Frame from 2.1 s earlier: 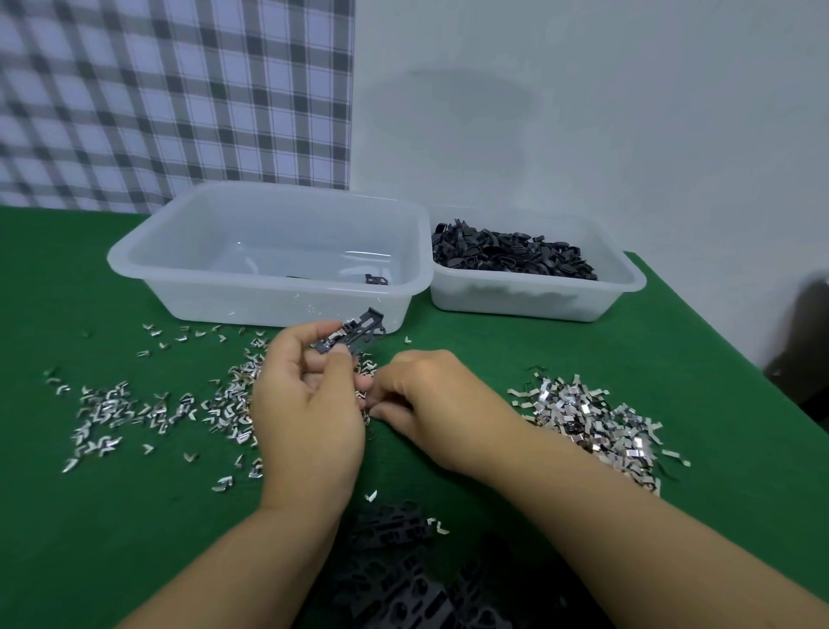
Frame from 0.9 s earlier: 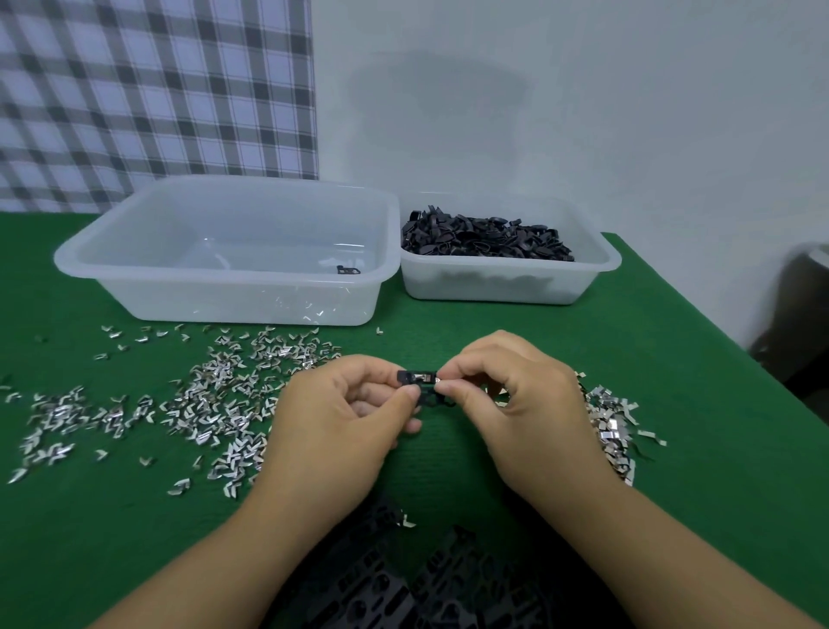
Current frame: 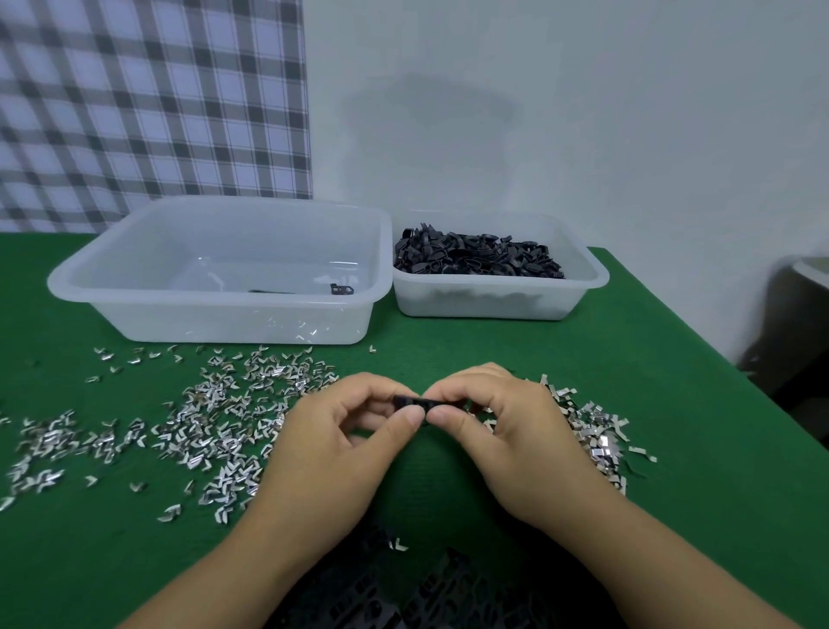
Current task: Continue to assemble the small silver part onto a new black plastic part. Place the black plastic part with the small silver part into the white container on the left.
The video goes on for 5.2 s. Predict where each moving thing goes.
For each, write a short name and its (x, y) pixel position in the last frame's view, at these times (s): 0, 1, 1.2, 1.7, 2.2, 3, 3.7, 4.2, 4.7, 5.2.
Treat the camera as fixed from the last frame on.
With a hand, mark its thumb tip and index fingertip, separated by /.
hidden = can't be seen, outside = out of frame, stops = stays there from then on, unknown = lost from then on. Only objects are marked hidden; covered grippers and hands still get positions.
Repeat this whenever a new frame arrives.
black slotted plastic plate: hidden hidden hidden hidden hidden hidden hidden (446, 591) (444, 521) (426, 410)
small black plastic cap: hidden hidden (479, 245) (460, 384) (444, 391) (439, 382) hidden hidden hidden hidden
small bent silver clip: (421, 405) (427, 409) (420, 398) (407, 388) (410, 391) (418, 384) hidden hidden hidden hidden
left hand: (416, 414)/(427, 409) (407, 414)/(410, 425) (397, 405)/(402, 413) (386, 391)/(392, 404) (389, 393)/(397, 399) (401, 394)/(407, 397) (366, 376)/(396, 392) (369, 373)/(394, 400) (375, 378)/(400, 404) (411, 415)/(419, 422)
right hand: (425, 409)/(413, 406) (502, 260)/(503, 261) (480, 237)/(475, 240) (445, 403)/(447, 381) (445, 395)/(448, 392) (444, 384)/(429, 380) (361, 349)/(361, 349) (447, 566)/(421, 534) (457, 483)/(443, 483) (467, 387)/(462, 383)

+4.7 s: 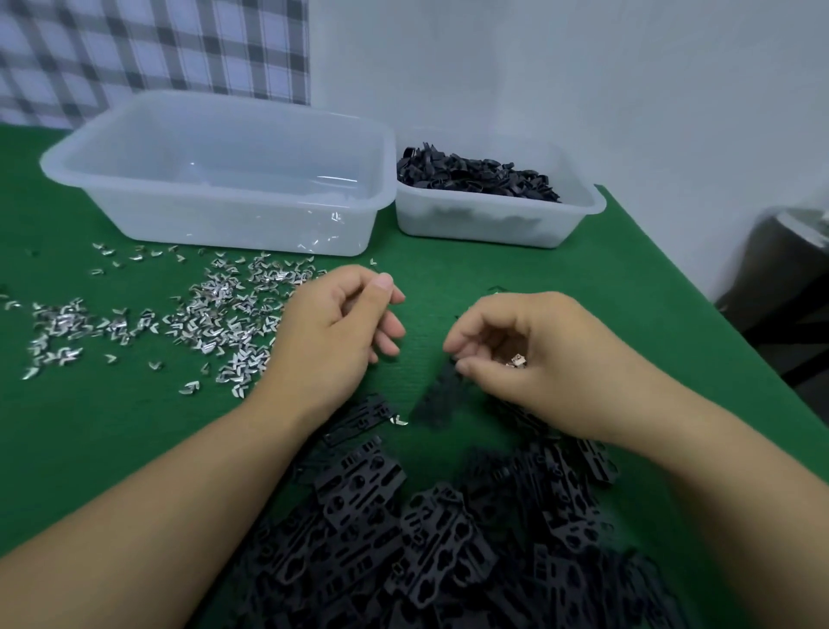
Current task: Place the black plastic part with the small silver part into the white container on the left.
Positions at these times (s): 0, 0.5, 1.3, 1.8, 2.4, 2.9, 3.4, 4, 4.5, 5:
black slotted plastic plate: (442, 394) (428, 309) (416, 305) (420, 317) stops
left hand: (381, 277)/(403, 302) (413, 314)/(420, 319) (401, 306)/(415, 297) (416, 314)/(427, 311) (410, 320)/(428, 294) (418, 321)/(415, 312) (416, 317)/(414, 311) (416, 319)/(416, 311) (415, 321)/(421, 309) (412, 329)/(424, 309)
right hand: (454, 366)/(443, 362) (467, 290)/(463, 285) (462, 303)/(462, 314) (443, 314)/(438, 307) (450, 295)/(450, 295) (439, 300)/(441, 304) (436, 303)/(438, 305) (428, 305)/(431, 302) (426, 308)/(423, 306) (426, 311)/(425, 314)

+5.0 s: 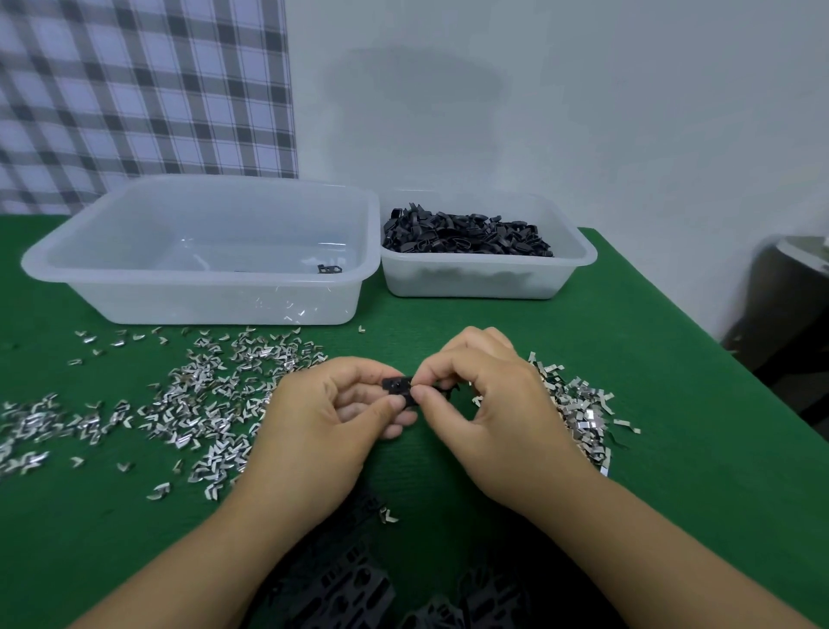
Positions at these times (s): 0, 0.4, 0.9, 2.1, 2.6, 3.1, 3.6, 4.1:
black slotted plastic plate: (411, 390) (409, 382) (405, 383) (412, 402) (415, 411) (406, 386) stops
left hand: (401, 407)/(411, 388) (392, 396)/(400, 364) (384, 388)/(401, 367) (405, 395)/(412, 386) (406, 394)/(417, 392) (391, 390)/(408, 373) (394, 393)/(411, 376) (393, 394)/(412, 379)
right hand: (414, 389)/(412, 394) (484, 327)/(474, 324) (473, 359)/(459, 356) (422, 380)/(420, 370) (415, 393)/(410, 390) (435, 381)/(430, 375) (436, 381)/(435, 380) (435, 383)/(432, 382)

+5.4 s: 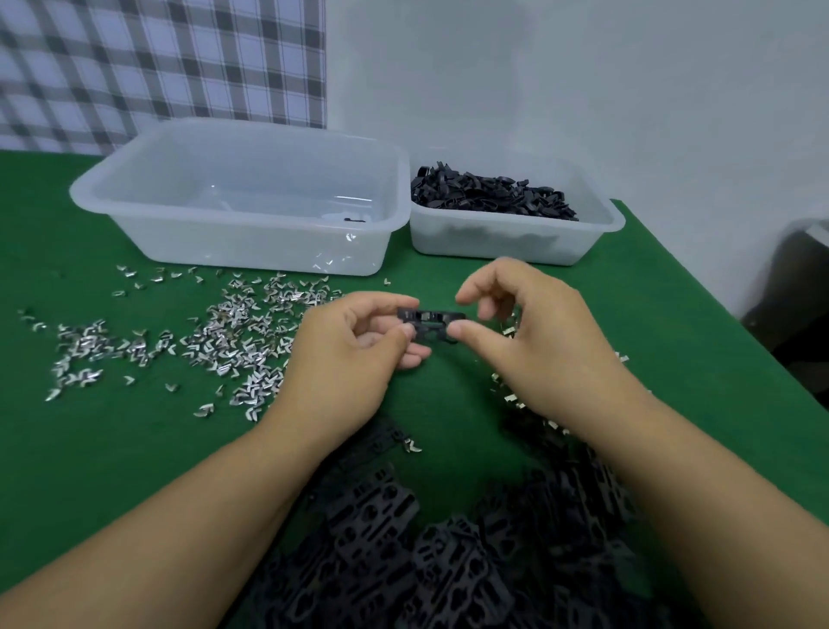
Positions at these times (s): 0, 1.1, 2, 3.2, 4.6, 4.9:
black slotted plastic plate: (431, 324) (428, 332) (439, 351) (442, 339) (420, 320) (420, 319)
small bent silver clip: (413, 447) (413, 447) (413, 447) (413, 447) (413, 447) (429, 400)
left hand: (409, 329)/(423, 301) (408, 328)/(431, 297) (431, 335)/(444, 340) (428, 341)/(418, 312) (394, 319)/(375, 292) (394, 318)/(375, 293)
right hand: (447, 326)/(455, 313) (448, 331)/(454, 339) (441, 336)/(441, 326) (447, 329)/(446, 334) (408, 411)/(413, 394) (391, 440)/(399, 429)

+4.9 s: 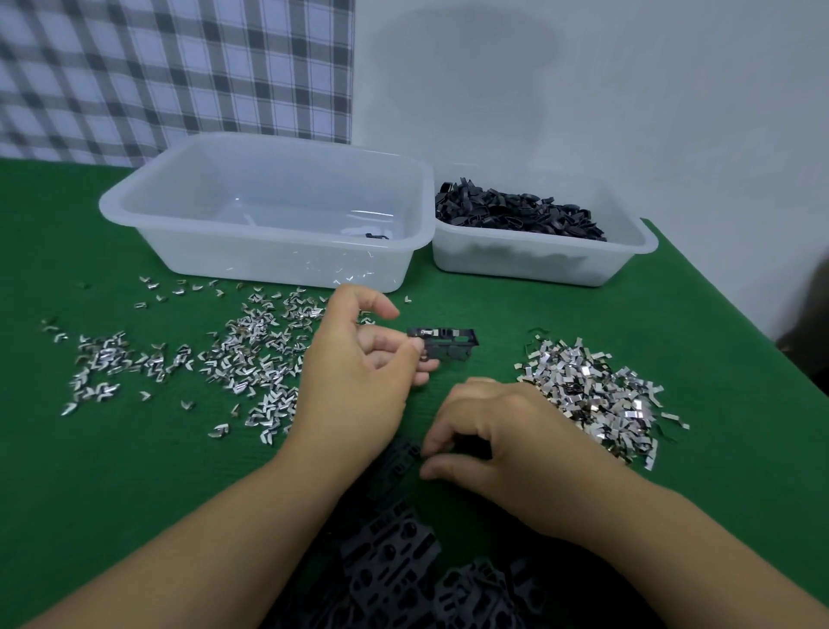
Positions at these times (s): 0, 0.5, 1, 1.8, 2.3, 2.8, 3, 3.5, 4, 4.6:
black slotted plastic plate: (443, 342) (452, 356) (461, 367) (466, 371) (467, 383) (467, 390) (467, 389) (457, 368) stops
small black plastic cap: hidden hidden hidden hidden hidden hidden hidden (525, 295) (499, 346) (485, 353)
small silver metal strip: (444, 333) (457, 345) hidden hidden hidden hidden hidden (461, 350) stops
small bent silver clip: (448, 418) (478, 350) (466, 355) (463, 368) (475, 369) (473, 371) (471, 370) (455, 350) stops
left hand: (416, 340)/(398, 314) (437, 354)/(445, 319) (449, 364)/(450, 329) (443, 370)/(475, 362) (450, 369)/(457, 368) (449, 371)/(455, 374) (447, 371)/(454, 373) (438, 349)/(442, 355) (433, 340)/(437, 344) (436, 344)/(447, 347)
right hand: (410, 471)/(419, 459) (485, 354)/(480, 352) (483, 358)/(481, 352) (476, 369)/(459, 364) (507, 280)/(479, 265) (518, 219)/(518, 214) (530, 217)/(525, 208) (524, 304)/(513, 290) (496, 358)/(490, 340) (488, 359)/(478, 345)

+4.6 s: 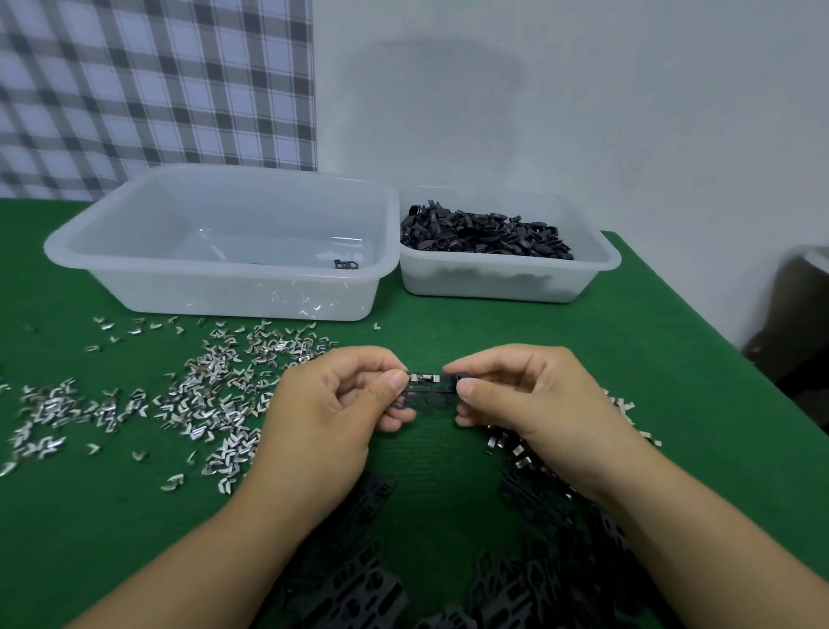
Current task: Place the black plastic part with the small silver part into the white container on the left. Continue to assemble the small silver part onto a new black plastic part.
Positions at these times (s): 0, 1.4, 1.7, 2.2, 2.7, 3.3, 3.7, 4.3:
black slotted plastic plate: (429, 390) (330, 265) stops
black slotted plastic plate: (370, 497) (370, 497) (370, 497) (362, 495) (426, 389) (446, 372) (434, 373) (439, 388)
left hand: (402, 376)/(411, 379) (386, 365)/(397, 378) (403, 359)/(428, 367) (355, 522)/(389, 468) (424, 403)/(429, 388) (441, 384)/(444, 375) (429, 379)/(430, 368) (433, 389)/(442, 368)
right hand: (455, 389)/(445, 374) (384, 305)/(381, 313) (452, 485)/(436, 480) (456, 464)/(444, 473) (498, 406)/(481, 407) (508, 363)/(493, 349) (491, 405)/(476, 402) (486, 383)/(483, 390)

